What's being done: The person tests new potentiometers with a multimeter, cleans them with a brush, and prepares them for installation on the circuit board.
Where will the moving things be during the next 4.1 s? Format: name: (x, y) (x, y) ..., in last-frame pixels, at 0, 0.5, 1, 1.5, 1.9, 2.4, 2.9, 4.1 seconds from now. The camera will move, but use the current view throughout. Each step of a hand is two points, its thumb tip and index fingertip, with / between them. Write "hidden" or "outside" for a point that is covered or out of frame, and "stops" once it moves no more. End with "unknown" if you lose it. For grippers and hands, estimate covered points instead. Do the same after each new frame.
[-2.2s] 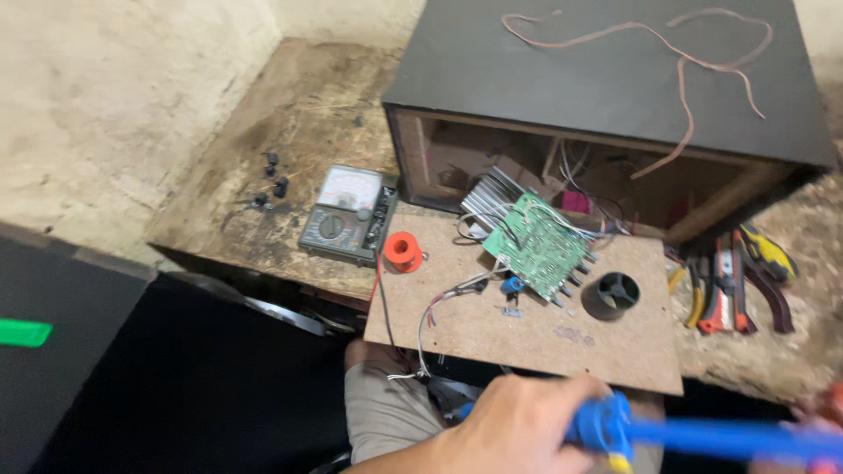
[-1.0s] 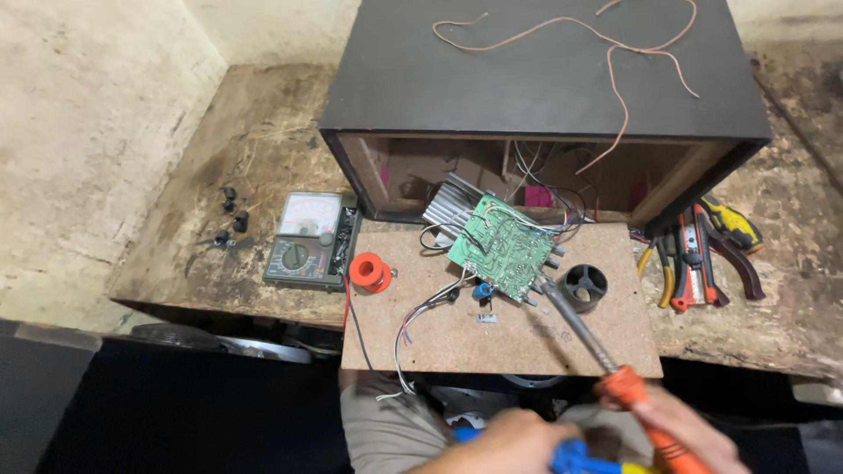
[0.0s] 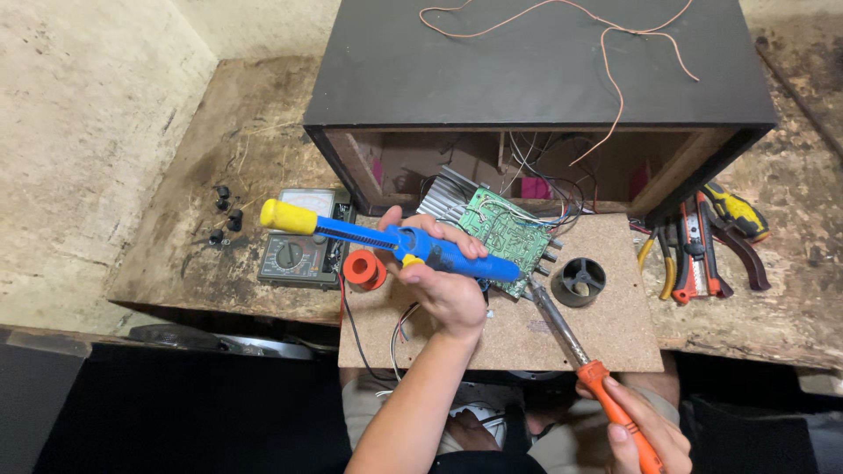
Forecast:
blue and yellow desoldering pump: (399, 244) (420, 235) (418, 227) (556, 462) (523, 455) (569, 432) (384, 223) (414, 222)
orange-handled soldering iron: (590, 371) (593, 371) (594, 373) (721, 388) (617, 396) (664, 382) (588, 364) (591, 370)
left hand: (403, 279)/(399, 212) (433, 271)/(421, 208) (428, 245)/(430, 210) (538, 466)/(558, 452) (631, 460)/(623, 460) (575, 466)/(566, 429) (384, 263)/(399, 201) (429, 247)/(437, 209)
right hand: (617, 422)/(616, 380) (624, 421)/(619, 377) (624, 423)/(617, 377) (697, 389)/(706, 393) (638, 430)/(610, 410) (695, 416)/(660, 396) (615, 418)/(607, 374) (628, 421)/(610, 375)

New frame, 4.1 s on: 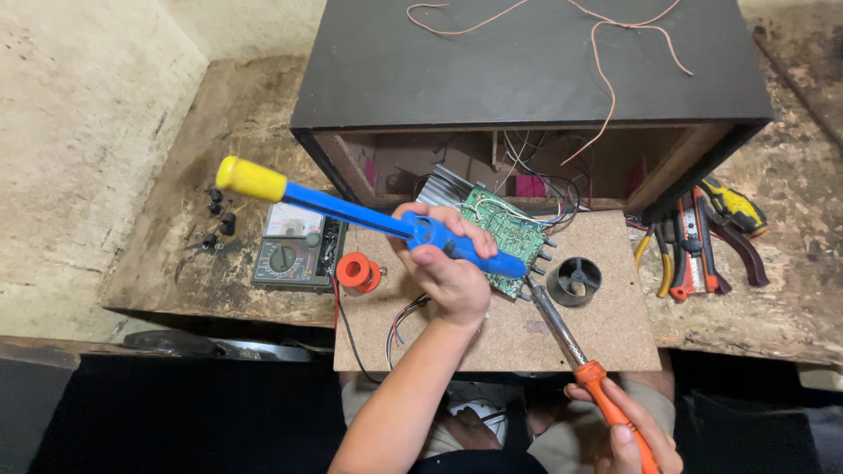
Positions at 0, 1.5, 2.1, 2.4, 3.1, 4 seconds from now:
blue and yellow desoldering pump: (402, 228) (407, 289) (393, 236) (406, 240) (403, 364) (798, 186)
orange-handled soldering iron: (587, 371) (599, 378) (588, 371) (590, 371) (651, 390) (841, 288)
left hand: (416, 254)/(425, 213) (383, 341)/(438, 261) (391, 283)/(398, 209) (411, 289)/(414, 214) (379, 417)/(417, 329) (508, 300)/(496, 259)
right hand: (625, 423)/(607, 376) (645, 445)/(625, 395) (628, 428)/(612, 379) (632, 424)/(609, 375) (646, 436)/(616, 394) (809, 269)/outside

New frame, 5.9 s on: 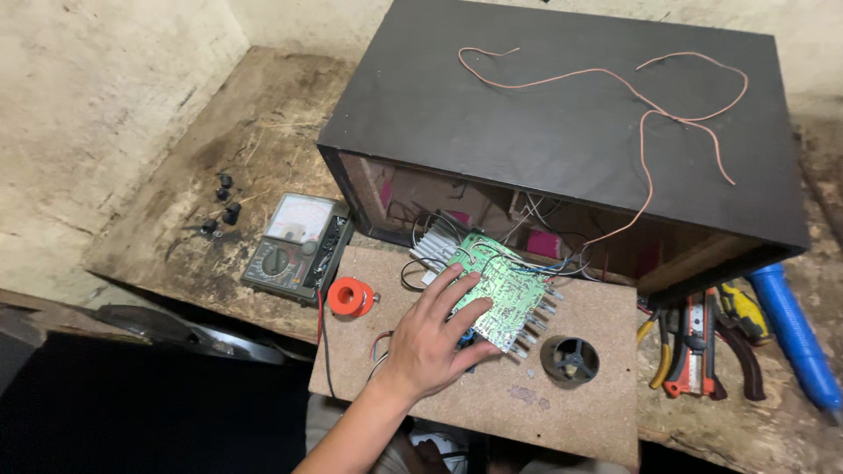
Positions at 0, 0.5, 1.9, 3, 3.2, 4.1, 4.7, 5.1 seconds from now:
green circuit board with heatsink: (495, 288) (502, 293) (495, 293) (492, 305) (491, 303) (482, 313) stops
small metal potentiometer: (522, 342) (522, 342) (522, 342) (518, 334) (516, 333) (480, 388) (467, 391) (463, 377)
left hand: (500, 351)/(489, 303) (507, 353)/(497, 306) (502, 351)/(494, 308) (492, 374)/(479, 320) (492, 373)/(479, 320) (486, 429)/(489, 400) (470, 430)/(466, 408) (462, 420)/(454, 394)

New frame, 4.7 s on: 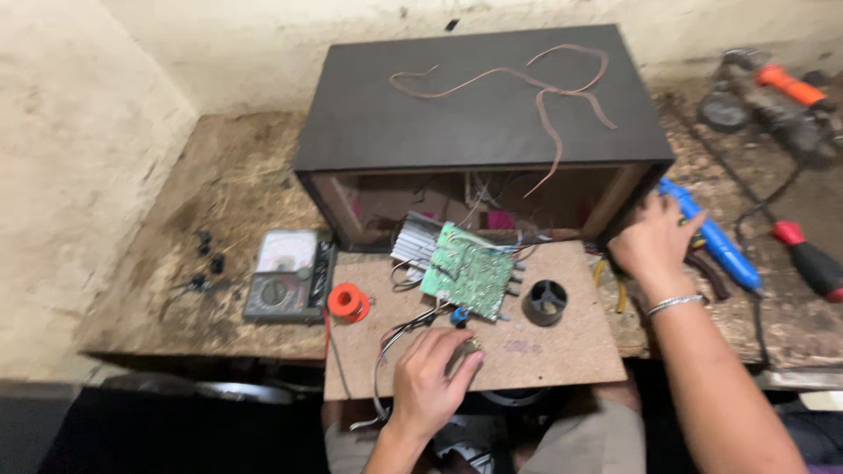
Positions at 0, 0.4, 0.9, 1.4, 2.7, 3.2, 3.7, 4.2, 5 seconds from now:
small metal potentiometer: (469, 346) (461, 340) (478, 332) (468, 330) (424, 265) stops
yellow brush with red tip: hidden (730, 179) (546, 342) (519, 340) (519, 301) (517, 271) (500, 278) (479, 251) (530, 268)
left hand: (477, 352)/(469, 337) (469, 352)/(458, 334) (477, 341)/(478, 325) (464, 340)/(461, 328) (426, 269)/(424, 258) (420, 271)/(418, 260) stops
right hand: (618, 231)/(628, 213) (722, 183)/(723, 185) (536, 354)/(562, 335) (499, 346)/(507, 327) (496, 307)/(498, 304) (495, 288)/(493, 281) (481, 287)/(484, 288) (463, 265)/(460, 257) (512, 281)/(511, 272)

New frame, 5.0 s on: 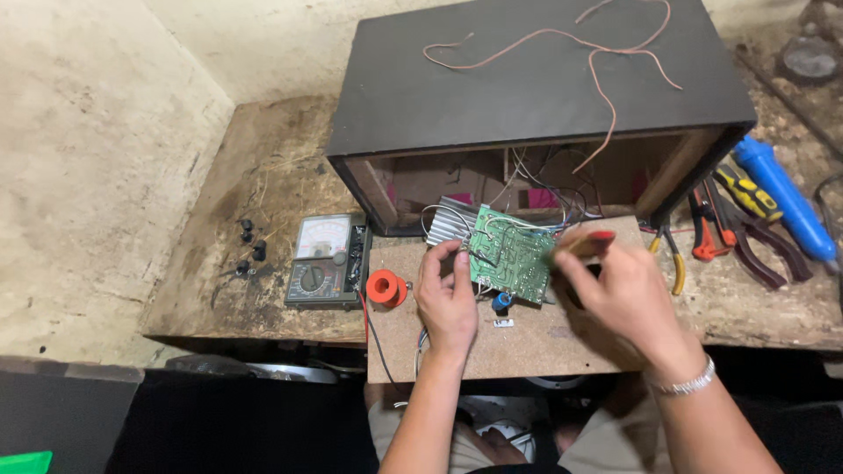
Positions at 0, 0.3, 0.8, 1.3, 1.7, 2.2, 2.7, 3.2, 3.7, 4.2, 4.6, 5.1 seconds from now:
small metal potentiometer: (462, 246) (462, 247) (462, 244) (465, 253) (463, 252) (466, 252) (464, 249) (463, 248) (501, 261) (514, 259) (517, 261) (522, 260)
yellow brush with red tip: (580, 246) (564, 246) (571, 228) (571, 252) (574, 232) (558, 255) (584, 248) (589, 225) (611, 289) (587, 286) (579, 284) (607, 277)
left hand: (459, 256)/(457, 246) (461, 256)/(457, 245) (458, 256)/(455, 245) (461, 258)/(457, 248) (460, 257)/(456, 247) (461, 255)/(457, 245) (463, 255)/(458, 246) (462, 258)/(457, 248) (502, 272)/(497, 253) (515, 269)/(509, 254) (515, 271)/(511, 258) (522, 270)/(517, 257)
right hand: (559, 261)/(558, 251) (541, 267)/(540, 258) (544, 258)/(551, 251) (552, 265)/(569, 263) (549, 254)/(563, 251) (549, 255)/(555, 249) (570, 258)/(574, 249) (568, 245)/(576, 234) (567, 278)/(570, 261) (561, 282)/(569, 262) (552, 285)/(553, 265) (572, 282)/(581, 264)

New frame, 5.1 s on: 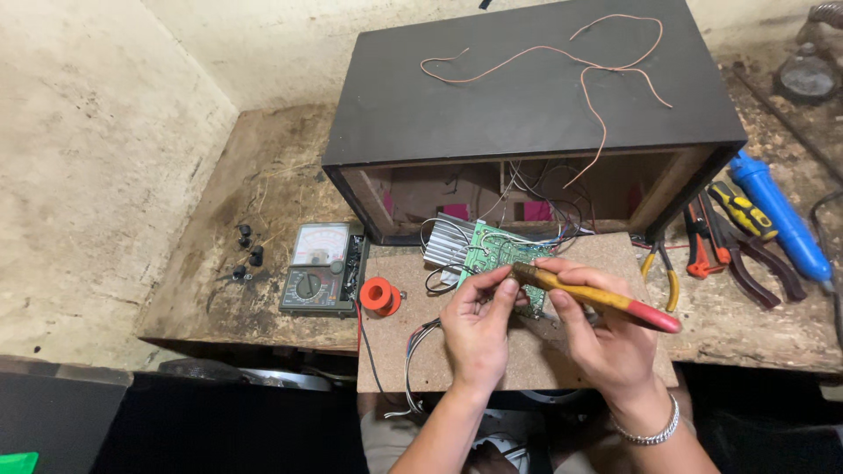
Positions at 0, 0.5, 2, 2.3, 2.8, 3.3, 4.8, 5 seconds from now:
small metal potentiometer: (512, 275) (509, 277) (529, 291) (526, 288) (530, 288) (522, 293) (494, 286) (500, 293)
yellow brush with red tip: (593, 296) (588, 302) (652, 335) (628, 339) (600, 296) (599, 332) (626, 323) (581, 286)
left hand: (512, 285)/(508, 272) (508, 283)/(504, 270) (529, 302)/(525, 287) (525, 301)/(521, 286) (523, 299)/(521, 285) (519, 298)/(516, 286) (482, 289)/(501, 283) (488, 293)/(508, 294)
right hand: (559, 300)/(568, 282) (561, 308)/(563, 291) (591, 320)/(598, 306) (578, 314)/(583, 300) (580, 293)/(577, 276) (584, 322)/(586, 308) (578, 300)/(584, 291) (540, 291)/(541, 280)

